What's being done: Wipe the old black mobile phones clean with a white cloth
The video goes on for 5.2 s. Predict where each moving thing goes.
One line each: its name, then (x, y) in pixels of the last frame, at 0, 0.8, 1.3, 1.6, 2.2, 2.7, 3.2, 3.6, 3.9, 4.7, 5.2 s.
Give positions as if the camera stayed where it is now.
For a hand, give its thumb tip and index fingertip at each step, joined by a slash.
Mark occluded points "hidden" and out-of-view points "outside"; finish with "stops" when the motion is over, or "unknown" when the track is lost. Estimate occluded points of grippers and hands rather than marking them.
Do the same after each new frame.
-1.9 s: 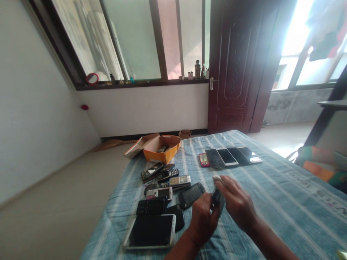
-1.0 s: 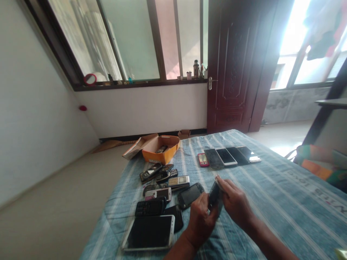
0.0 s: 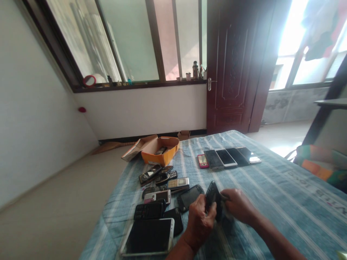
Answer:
black smartphone: (213, 196) (214, 202) (215, 201) (211, 207) (221, 201) (221, 199) (219, 198) (220, 202) (219, 202) (221, 200) (218, 204)
small white cloth: hidden (212, 182) (214, 180) (206, 192) (221, 179) (229, 182) (210, 195) (224, 183) (220, 185) (224, 181) (218, 187)
left hand: (212, 204)/(211, 210) (213, 203)/(214, 210) (214, 204)/(215, 211) (216, 205)/(216, 210) (216, 219)/(217, 218) (216, 209)/(217, 213) (214, 205)/(215, 210) (217, 207)/(217, 211) (216, 206)/(217, 211) (217, 208)/(218, 210) (218, 210)/(217, 211)
right hand: (228, 203)/(224, 208) (220, 193)/(210, 186) (222, 191)/(211, 184) (217, 201)/(206, 194) (230, 186)/(218, 179) (235, 188)/(227, 180) (215, 201)/(207, 198) (228, 188)/(220, 185) (225, 190)/(216, 187) (229, 186)/(220, 183) (223, 192)/(214, 189)

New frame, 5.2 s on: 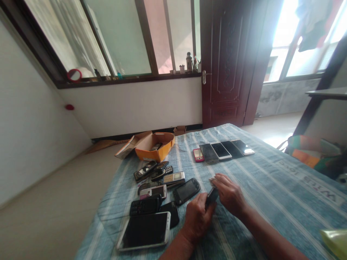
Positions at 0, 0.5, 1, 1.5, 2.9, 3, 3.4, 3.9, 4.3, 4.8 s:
black smartphone: (212, 196) (217, 183) (211, 197) (213, 195) (212, 193) stops
small white cloth: (213, 180) (203, 191) (210, 182) (216, 176) (216, 175) (217, 175) (217, 174) (221, 175) (220, 174) (217, 175)
right hand: (217, 184)/(208, 182) (209, 197)/(200, 197) (215, 188)/(206, 187) (220, 181)/(212, 179) (222, 179)/(212, 176) (223, 179)/(213, 176) (224, 179)/(213, 174) (227, 180)/(217, 175) (226, 179)/(216, 173) (223, 179)/(212, 175)

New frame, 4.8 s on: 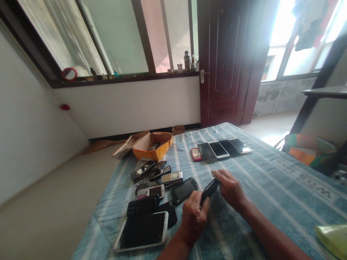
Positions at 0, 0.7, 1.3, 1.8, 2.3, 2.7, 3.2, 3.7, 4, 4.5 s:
black smartphone: (209, 191) (209, 190) (205, 195) (203, 195) (205, 193) (206, 191) (206, 190) (203, 193) (203, 193) (206, 190)
small white cloth: (214, 174) (214, 172) (203, 180) (201, 182) (206, 178) (210, 173) (212, 172) (206, 179) (203, 180) (211, 170)
left hand: (205, 198)/(207, 199) (205, 198)/(207, 199) (203, 197)/(206, 203) (203, 196)/(205, 202) (202, 196)/(205, 200) (202, 196)/(205, 200) (203, 196)/(204, 200) (206, 197)/(206, 201) (206, 198)/(205, 202) (204, 198)/(202, 205)
right hand: (220, 178)/(210, 174) (221, 178)/(211, 172) (212, 186)/(202, 182) (209, 189)/(200, 185) (212, 186)/(203, 182) (216, 181)/(207, 177) (217, 180)/(208, 174) (214, 189)/(203, 182) (211, 190)/(201, 184) (218, 178)/(209, 171)

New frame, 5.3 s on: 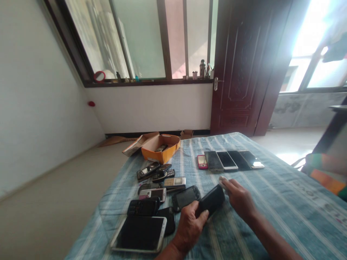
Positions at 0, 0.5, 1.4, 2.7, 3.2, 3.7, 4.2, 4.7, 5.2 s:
black smartphone: (210, 201) (209, 203) (208, 200) (211, 207) (211, 206) (212, 206) (212, 209) stops
small white cloth: (222, 180) (215, 183) (203, 193) (216, 185) (219, 183) (222, 185) (218, 186) stops
left hand: (206, 212)/(202, 217) (206, 212)/(202, 218) (209, 209)/(205, 216) (207, 215)/(202, 221) (208, 219)/(202, 223) (208, 221)/(202, 225) (210, 219)/(205, 226) stops
right hand: (228, 186)/(219, 180) (221, 190)/(213, 186) (210, 204)/(202, 196) (223, 192)/(214, 186) (227, 193)/(217, 184) (228, 196)/(219, 183) (226, 196)/(216, 185) stops

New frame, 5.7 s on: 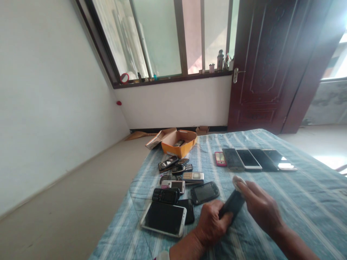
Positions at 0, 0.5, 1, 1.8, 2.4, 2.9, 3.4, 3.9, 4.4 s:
black smartphone: (232, 205) (233, 205) (231, 207) (233, 204) (229, 211) (230, 209) (224, 208) (225, 207) (229, 205)
small white cloth: (237, 181) (238, 182) (233, 187) (240, 181) (229, 192) (234, 189) (225, 193) (227, 191) (231, 184)
left hand: (230, 216)/(226, 220) (230, 216)/(225, 220) (230, 215)/(224, 219) (230, 216)/(226, 220) (229, 215)/(226, 219) (231, 223)/(226, 219) (222, 214)/(224, 216) (223, 208)/(226, 215) (230, 212)/(231, 208)
right hand: (246, 193)/(235, 183) (249, 193)/(235, 183) (243, 198)/(230, 188) (248, 192)/(238, 183) (238, 201)/(228, 194) (239, 195)/(232, 191) (235, 203)/(224, 196) (238, 206)/(225, 197) (240, 197)/(229, 187)

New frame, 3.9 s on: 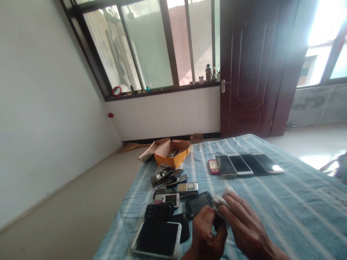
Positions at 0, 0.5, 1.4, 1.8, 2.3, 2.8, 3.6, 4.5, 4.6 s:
black smartphone: (220, 220) (224, 217) (221, 219) (224, 214) (222, 216) (222, 216) (225, 217) (228, 210) (228, 210)
small white cloth: (220, 201) (224, 194) (218, 203) (226, 190) (221, 196) (220, 197) (224, 193) (229, 186) (230, 184)
left hand: (218, 221)/(221, 228) (225, 224)/(226, 220) (223, 220)/(224, 228) (220, 215)/(220, 225) (219, 214)/(221, 224) (220, 215)/(222, 224) (220, 215)/(223, 224) (222, 227)/(223, 230) (223, 226)/(225, 229)
right hand: (231, 217)/(218, 208) (234, 206)/(222, 197) (230, 215)/(217, 205) (233, 200)/(225, 193) (229, 209)/(219, 198) (229, 209)/(218, 199) (233, 205)/(222, 195) (236, 195)/(226, 187) (238, 194)/(228, 185)

